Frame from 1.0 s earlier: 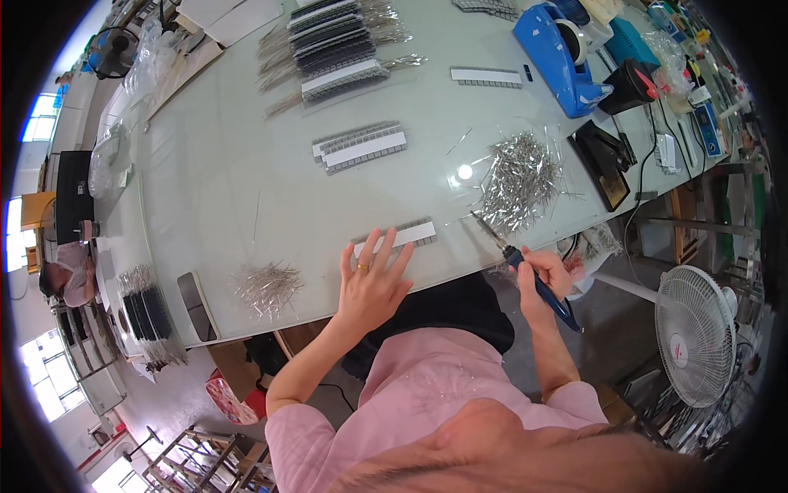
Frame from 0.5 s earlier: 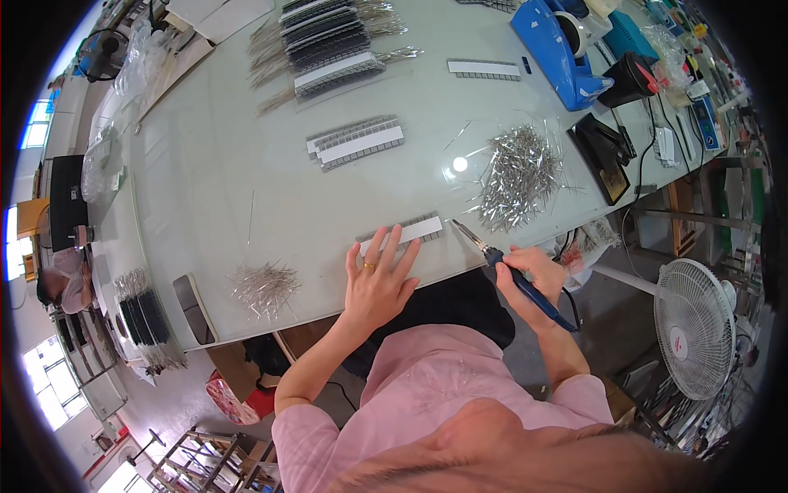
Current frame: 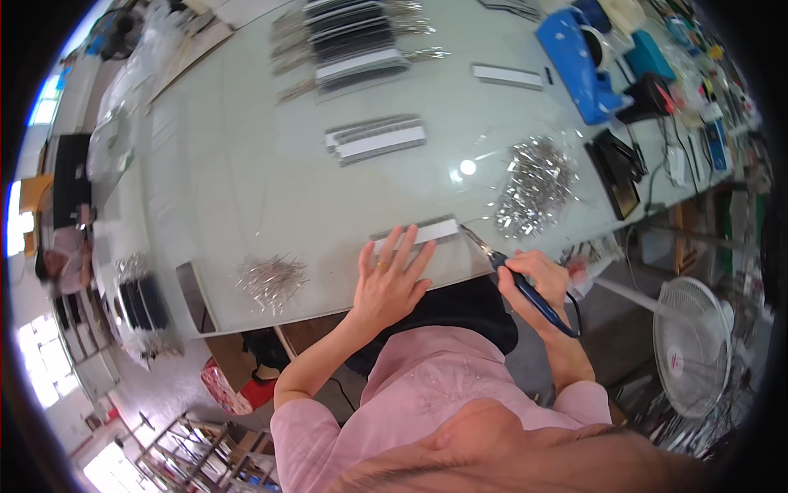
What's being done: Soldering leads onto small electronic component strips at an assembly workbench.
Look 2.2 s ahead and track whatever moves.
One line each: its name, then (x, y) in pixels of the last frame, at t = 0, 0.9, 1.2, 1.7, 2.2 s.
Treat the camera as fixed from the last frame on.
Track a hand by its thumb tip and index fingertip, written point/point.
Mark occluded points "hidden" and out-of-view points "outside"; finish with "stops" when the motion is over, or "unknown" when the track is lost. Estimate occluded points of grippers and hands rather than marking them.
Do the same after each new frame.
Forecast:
blue-handled soldering iron: (515, 277) (530, 273) (485, 291) (462, 290) (463, 292)
right hand: (504, 269)/(514, 266) (523, 265)/(527, 265) (478, 284)/(484, 279) (453, 284)/(457, 279) (456, 286)/(460, 281)

